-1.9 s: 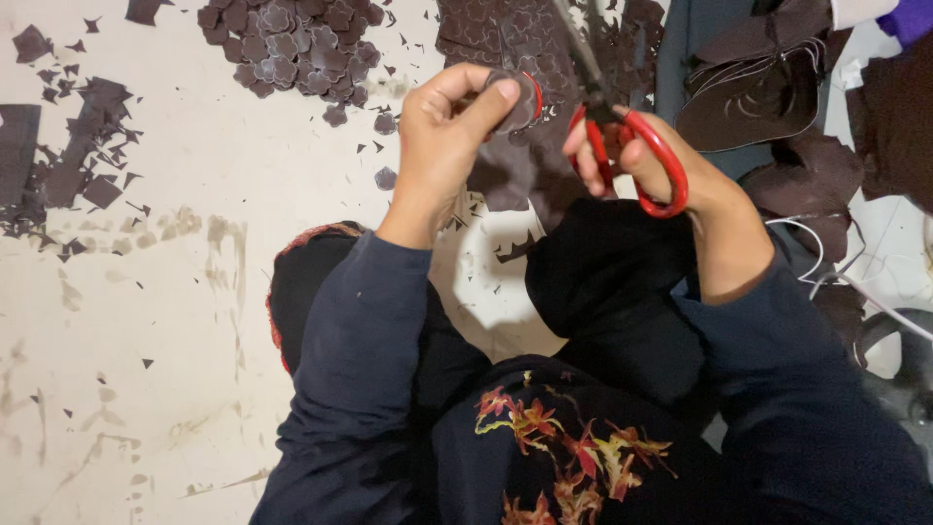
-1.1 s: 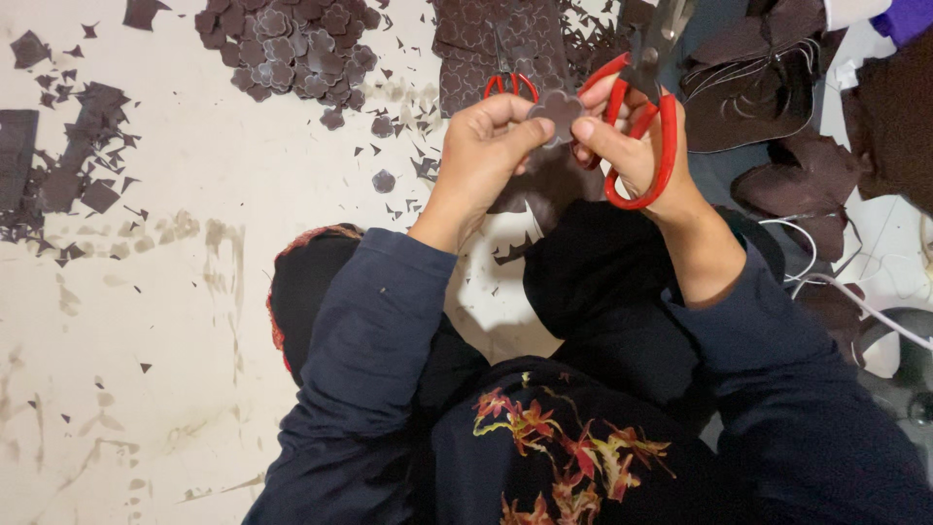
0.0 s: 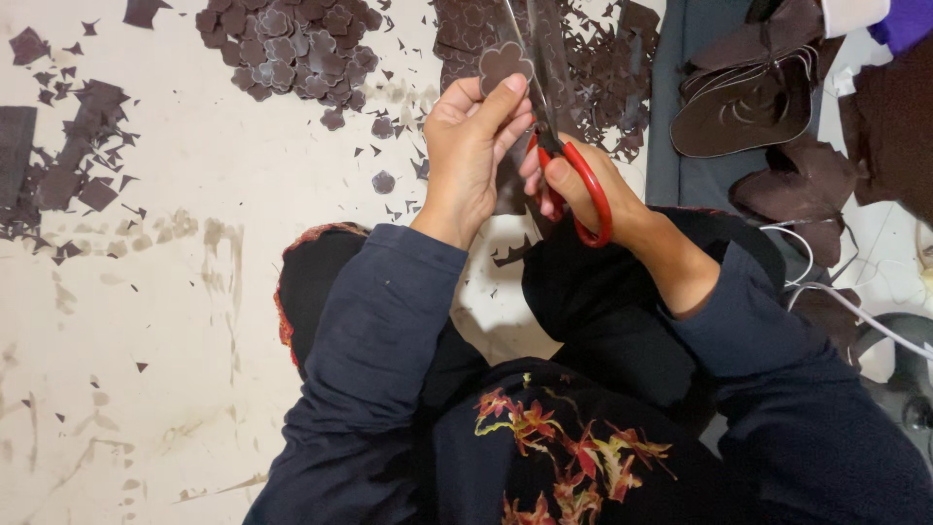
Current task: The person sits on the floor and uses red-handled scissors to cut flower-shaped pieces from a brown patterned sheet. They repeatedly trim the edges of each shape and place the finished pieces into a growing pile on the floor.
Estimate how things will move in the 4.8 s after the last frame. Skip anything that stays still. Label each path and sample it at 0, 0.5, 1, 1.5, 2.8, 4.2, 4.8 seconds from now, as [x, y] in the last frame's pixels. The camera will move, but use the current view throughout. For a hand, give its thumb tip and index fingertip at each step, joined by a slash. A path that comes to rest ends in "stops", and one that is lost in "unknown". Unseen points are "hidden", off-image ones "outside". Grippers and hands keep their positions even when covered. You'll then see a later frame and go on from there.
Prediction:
large red-handled scissors: [548, 139] [549, 139] [595, 93] [628, 96] [609, 91] [557, 167] [558, 173]
brown flower-shaped cutout: [504, 69] [502, 71] [485, 94] [355, 99] hidden hidden hidden
brown flower-shaped cutout: [383, 182] [383, 182] [383, 182] hidden [462, 95] [504, 163] [503, 170]
left hand: [513, 79]/[506, 85] [511, 83]/[509, 85] [498, 99]/[494, 93] [354, 74]/[342, 83] [460, 96]/[433, 75] [495, 128]/[480, 107] [498, 135]/[471, 111]
right hand: [550, 162]/[529, 171] [575, 157]/[545, 185] [628, 84]/[569, 140] [669, 96]/[600, 158] [584, 116]/[577, 147] [551, 204]/[543, 186] [550, 222]/[551, 194]

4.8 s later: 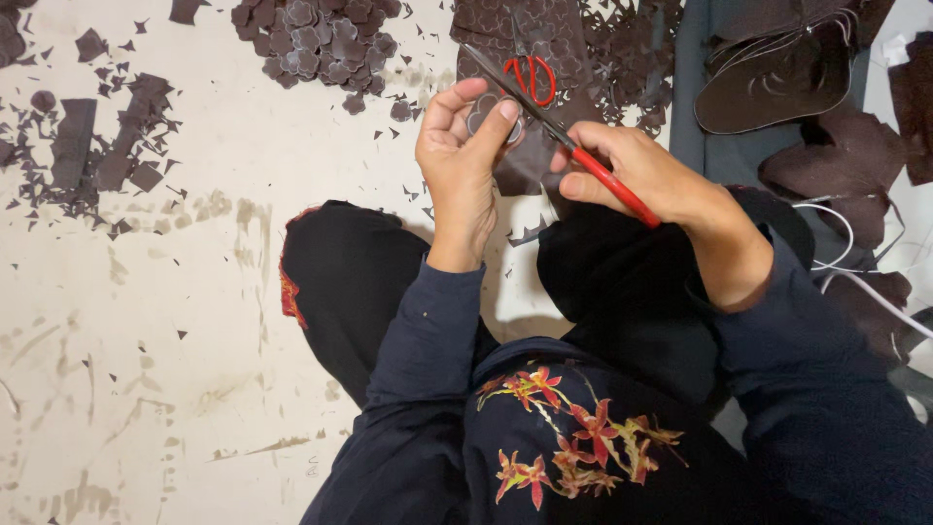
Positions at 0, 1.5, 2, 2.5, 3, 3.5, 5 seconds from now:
large red-handled scissors: [569, 144] [564, 145] [565, 147] [610, 77] [650, 50] [714, 51] [673, 4]
brown flower-shaped cutout: [494, 120] [489, 123] [491, 127] [555, 131] [492, 97] hidden hidden
brown sheet with flower outlines: [513, 19] [513, 19] [513, 19] [513, 19] [513, 19] [513, 19] outside
left hand: [506, 106]/[481, 84] [505, 111]/[461, 85] [508, 116]/[468, 91] [510, 115]/[541, 106] [486, 98]/[473, 83] [398, 130]/[385, 134] outside
right hand: [560, 193]/[563, 168] [557, 195]/[568, 172] [553, 187]/[571, 178] [576, 117]/[571, 126] [624, 63]/[600, 87] [702, 75]/[680, 110] [633, 13]/[619, 43]

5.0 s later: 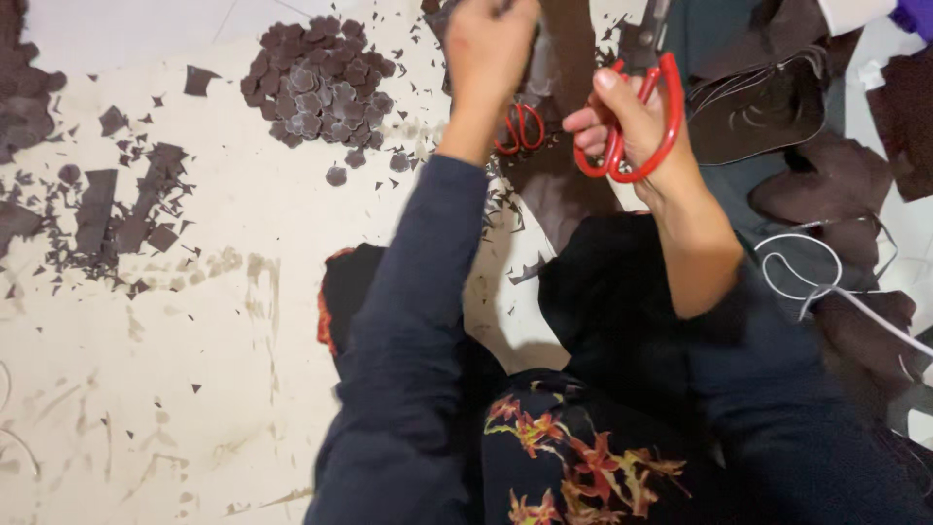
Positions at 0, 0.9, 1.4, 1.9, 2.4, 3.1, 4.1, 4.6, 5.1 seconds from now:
large red-handled scissors: [641, 61] [733, 56] [542, 150] [567, 144] [665, 99] [537, 197] [522, 175] [529, 174] [537, 166]
brown sheet with flower outlines: [534, 36] [533, 57] [383, 50] [394, 63] [525, 63] [409, 59] [454, 72] [463, 77] [468, 79]
left hand: outside/[511, 16] [479, 79]/[497, 60] [396, 78]/[408, 52] [452, 87]/[398, 57] [530, 133]/[493, 71] [366, 69]/[361, 48] [466, 83]/[450, 54] [468, 88]/[452, 64] [466, 87]/[450, 65]
right hand: [605, 72]/[595, 97] [653, 73]/[663, 78] [544, 180]/[521, 177] [543, 169]/[540, 150] [588, 119]/[605, 113] [557, 224]/[539, 242] [529, 202]/[509, 205] [541, 196]/[520, 205] [549, 193]/[535, 203]

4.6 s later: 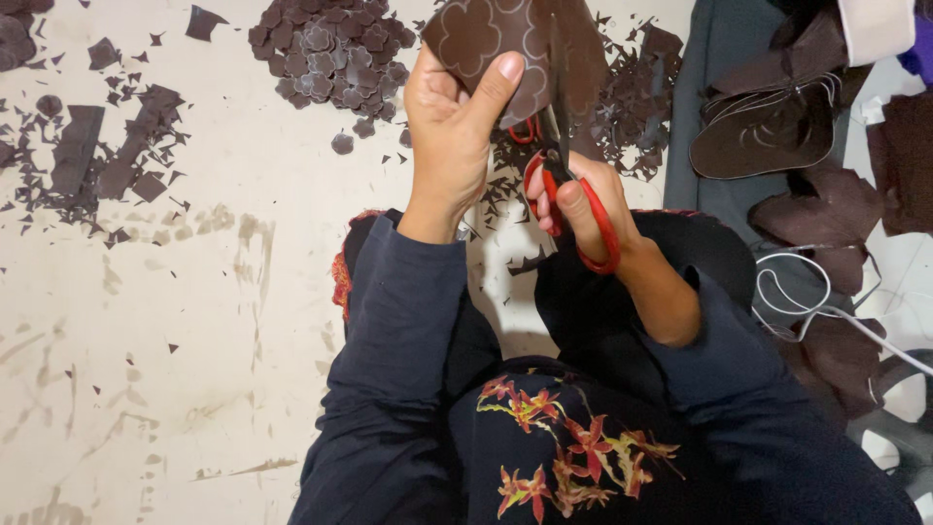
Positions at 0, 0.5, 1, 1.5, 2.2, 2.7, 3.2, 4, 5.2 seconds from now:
large red-handled scissors: [557, 163] [566, 156] [575, 154] [561, 153] [575, 149] [577, 150] [576, 141] [570, 134] [571, 104]
brown sheet with flower outlines: [518, 51] [523, 53] [527, 58] [523, 42] [525, 54] [532, 52] [533, 46] [537, 41] [539, 26]
left hand: [511, 65]/[497, 38] [510, 64]/[495, 38] [507, 66]/[495, 38] [528, 71]/[507, 61] [530, 70]/[487, 6] [547, 71]/[505, 8] [548, 68]/outside [538, 56]/outside [546, 43]/outside
right hand: [570, 187]/[539, 195] [580, 185]/[554, 194] [596, 185]/[574, 197] [565, 191]/[554, 191] [605, 188]/[574, 197] [604, 169]/[567, 195] [602, 156]/[565, 189] [596, 135]/[565, 192] [597, 109]/[564, 167]

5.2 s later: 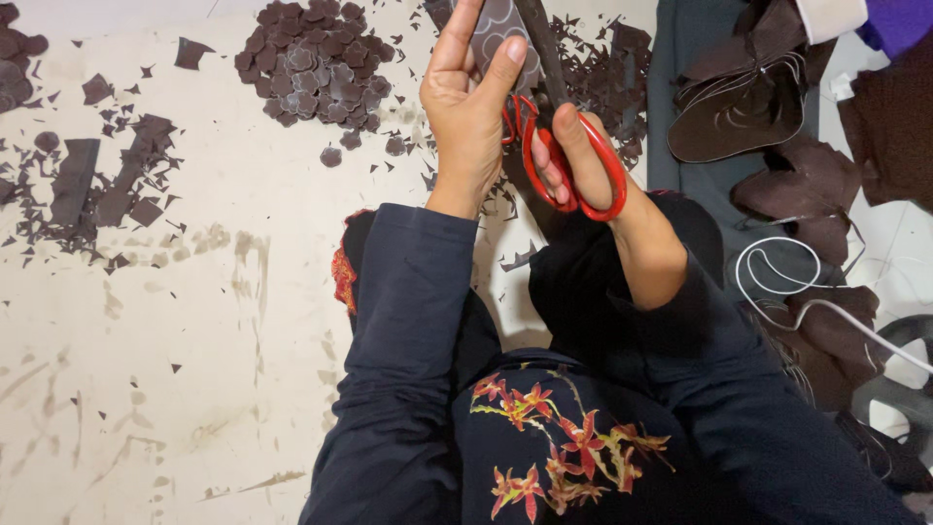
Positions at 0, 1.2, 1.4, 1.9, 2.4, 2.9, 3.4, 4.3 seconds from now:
large red-handled scissors: [547, 105] [530, 138] [528, 141] [534, 138] [536, 137] [545, 137] [541, 134] [547, 141]
brown sheet with flower outlines: [510, 32] [500, 62] [498, 66] [493, 70] stops
left hand: [518, 49]/outside [474, 35]/[444, 23] [469, 42]/[440, 37] [465, 42]/[436, 10] [463, 44]/[449, 15] [466, 48]/[453, 24] [463, 44]/[455, 29] [463, 51]/[458, 38]
right hand: [571, 108]/[546, 167] [545, 154]/[526, 182] [546, 155]/[520, 182] [531, 154]/[524, 179] [557, 147]/[534, 185] [567, 149]/[559, 183] [576, 151]/[540, 184] [589, 167]/[556, 195]

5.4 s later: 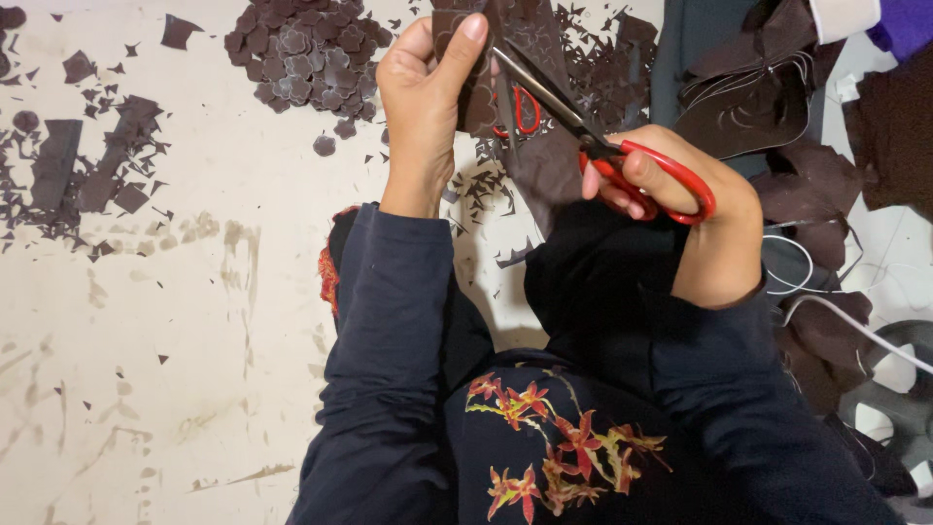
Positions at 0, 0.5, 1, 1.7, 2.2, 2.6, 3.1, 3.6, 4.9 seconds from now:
large red-handled scissors: [595, 144] [578, 142] [531, 12] [539, 38] [541, 44] [541, 45] [543, 49] [547, 50] [569, 27]
brown sheet with flower outlines: [481, 70] [485, 47] outside outside [475, 0] [480, 5] [479, 9] [485, 17] [495, 40]
left hand: [473, 24]/[478, 31] [477, 20]/[476, 31] outside outside outside outside outside outside outside
right hand: [646, 170]/[597, 201] [611, 134]/[572, 196] [552, 7]/[537, 89] [561, 42]/[541, 108] [559, 47]/[538, 107] [543, 62]/[542, 107] [550, 67]/[543, 106] [553, 69]/[550, 107] [592, 45]/[562, 93]

